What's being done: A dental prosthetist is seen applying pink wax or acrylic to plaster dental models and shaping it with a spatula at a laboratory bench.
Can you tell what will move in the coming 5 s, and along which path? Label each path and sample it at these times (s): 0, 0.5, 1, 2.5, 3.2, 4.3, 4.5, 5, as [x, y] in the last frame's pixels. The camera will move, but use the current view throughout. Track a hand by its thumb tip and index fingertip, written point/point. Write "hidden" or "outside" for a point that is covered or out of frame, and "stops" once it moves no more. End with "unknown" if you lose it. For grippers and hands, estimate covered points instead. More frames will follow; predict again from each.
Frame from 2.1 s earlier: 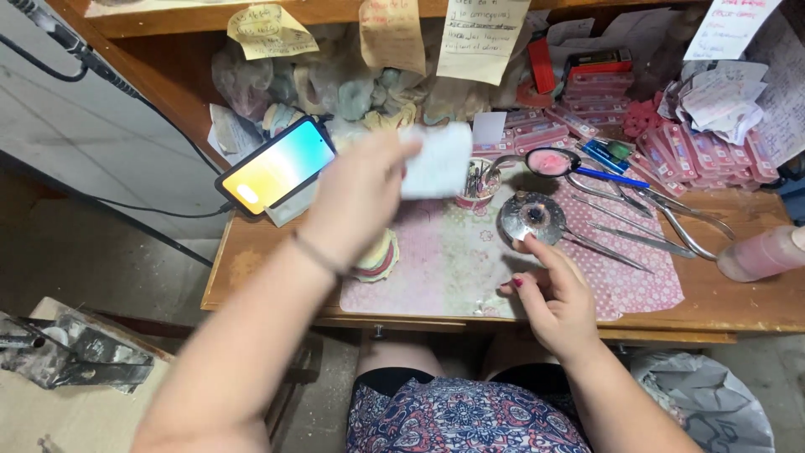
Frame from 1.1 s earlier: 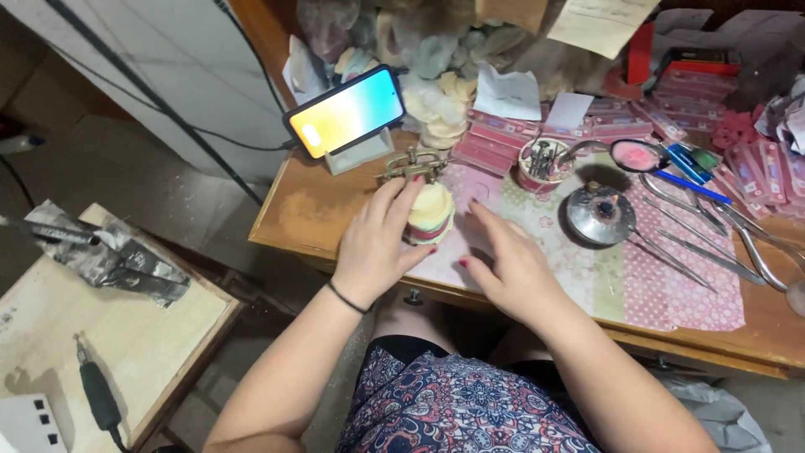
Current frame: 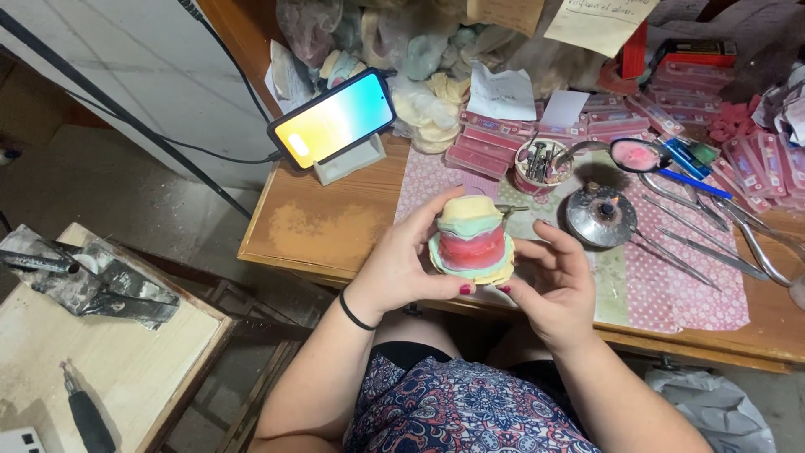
plaster dental model with pink wax on articulator: [472, 240] [480, 246] [483, 229] [496, 215] [497, 216] [494, 225] [496, 227] [495, 217]
plastic alcohol torch bottle with pink liquid: [799, 292] [799, 292] [799, 292] [544, 274] [551, 276] [554, 265] [557, 263] [527, 284]
left hand: [476, 296]/[464, 191] [472, 301]/[474, 195] [486, 269]/[473, 172] [499, 247]/[487, 175] [500, 252]/[477, 171] [496, 262]/[476, 183] [500, 266]/[476, 184] [501, 253]/[477, 175]
right hand: [499, 286]/[539, 223] [504, 293]/[561, 231] outside [525, 287]/[555, 256] [540, 289]/[567, 261] [549, 284]/[571, 253] [549, 281]/[572, 251] [521, 293]/[538, 269]

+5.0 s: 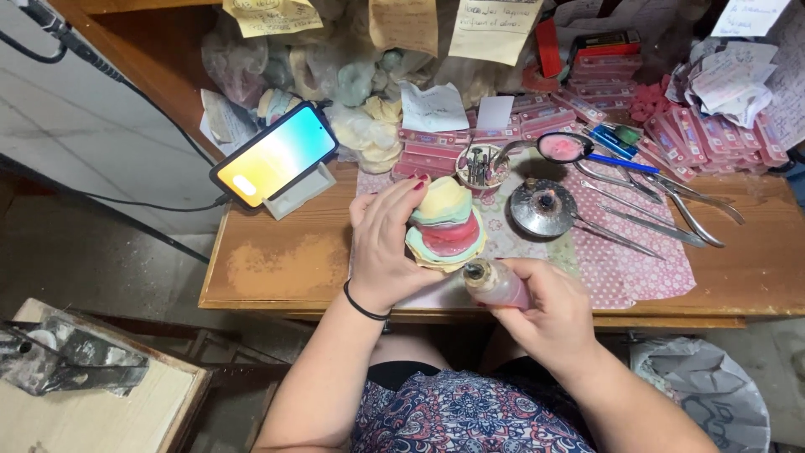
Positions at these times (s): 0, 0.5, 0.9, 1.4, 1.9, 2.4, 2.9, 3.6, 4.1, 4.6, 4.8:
plaster dental model with pink wax on articulator: [447, 226] [446, 239] [451, 249] [452, 249] [453, 245] [452, 239] [450, 237] [447, 237] [445, 237] [443, 236] [446, 242]
plastic alcohol torch bottle with pink liquid: [496, 284] [537, 261] [520, 265] [535, 260] [793, 235] [778, 235] stops
left hand: [461, 260]/[422, 190] [454, 291]/[431, 192] [452, 299]/[439, 201] [450, 295]/[441, 200] [467, 287]/[449, 205] [466, 280]/[447, 196] [454, 283]/[445, 196] [452, 285]/[442, 196] [450, 286]/[440, 197] [449, 273]/[435, 201] [458, 281]/[437, 201]
right hand: [489, 295]/[499, 269] [530, 283]/[544, 244] [523, 283]/[531, 240] [539, 279]/[544, 240] [772, 237]/outside [759, 266]/[801, 267] [481, 267]/[482, 245] [479, 263]/[457, 266] [474, 267]/[439, 262] [456, 280]/[422, 261] [491, 250]/[496, 242]

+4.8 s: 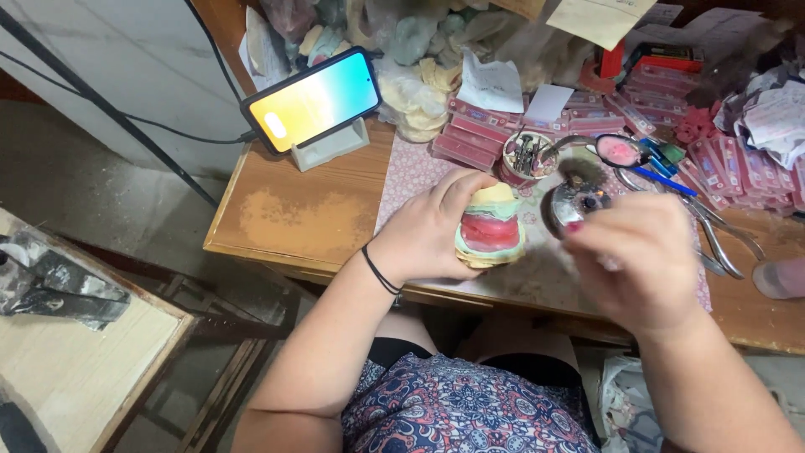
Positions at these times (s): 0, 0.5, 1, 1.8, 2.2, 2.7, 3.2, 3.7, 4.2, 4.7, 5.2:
plastic alcohol torch bottle with pink liquid: [780, 278] [780, 278] [780, 278] [780, 278] [780, 278] [801, 281] [529, 287] [525, 292] [531, 291] [547, 276] [637, 269]
left hand: [492, 269]/[492, 182] [481, 272]/[497, 178] [482, 272]/[495, 180] [477, 276]/[489, 184] [489, 291]/[487, 193] [493, 283]/[494, 193] [486, 268]/[479, 180] [490, 271]/[479, 178] [489, 267]/[482, 182] [483, 272]/[481, 183] [478, 282]/[480, 183]
right hand: [557, 242]/[568, 234] [518, 256]/[506, 249] [514, 262]/[507, 252] [526, 270]/[512, 252] [788, 312]/[781, 306] [762, 276]/outside [520, 314]/[541, 267] [513, 316]/[530, 273] [519, 313]/[532, 273] [535, 297]/[552, 264] [619, 287]/[643, 263]

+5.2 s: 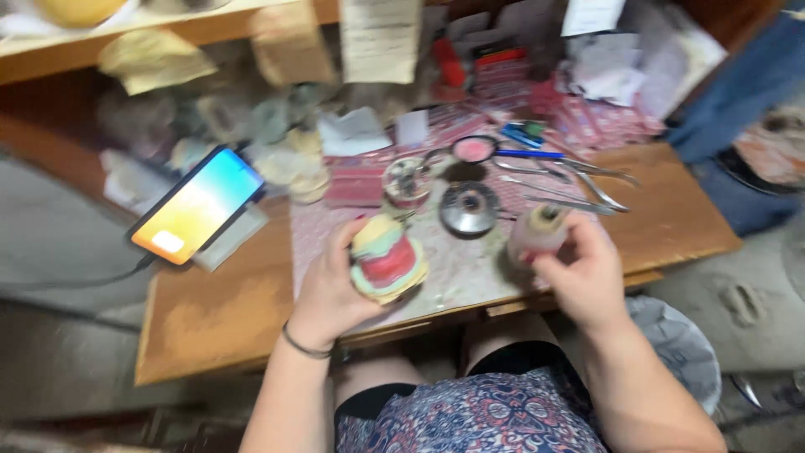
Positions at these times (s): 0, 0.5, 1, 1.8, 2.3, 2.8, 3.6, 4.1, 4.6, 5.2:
plaster dental model with pink wax on articulator: [386, 259] [384, 258] [246, 243] [330, 271] [380, 264] stops
plastic alcohol torch bottle with pink liquid: [538, 237] [686, 183] [631, 221] stops
left hand: [405, 305]/[369, 219] [403, 295]/[365, 223] [294, 255]/[185, 231] [359, 308]/[292, 233] [395, 306]/[358, 231] stops
right hand: [533, 257]/[542, 229] [663, 196]/[688, 173] [481, 322]/[475, 274] [398, 287]/[390, 275] [415, 293]/[424, 267] [412, 289]/[401, 276] [436, 287]/[416, 261] [437, 283]/[418, 261] [430, 280]/[414, 248] [421, 287]/[410, 254]

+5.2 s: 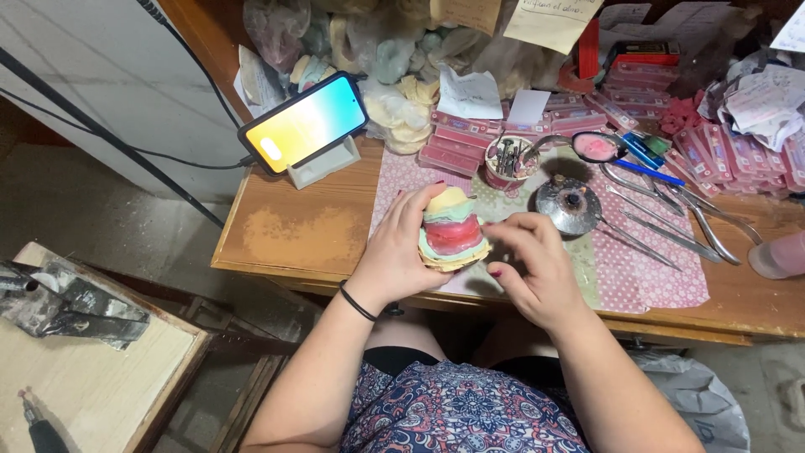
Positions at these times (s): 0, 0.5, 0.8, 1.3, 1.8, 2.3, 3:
plaster dental model with pink wax on articulator: [453, 230] [450, 231] [452, 232] [451, 230] [450, 230] [448, 228] [347, 195]
left hand: [455, 273]/[444, 188] [461, 270]/[442, 189] [466, 271]/[445, 191] [463, 270]/[444, 189] [462, 270]/[443, 189] [460, 269]/[439, 187] [388, 217]/[291, 166]
right hand: [490, 262]/[489, 227] [628, 215]/[622, 222] [652, 137]/[647, 143] [608, 130]/[629, 137] [621, 118]/[600, 131] [608, 131]/[624, 127] [468, 291]/[487, 228]

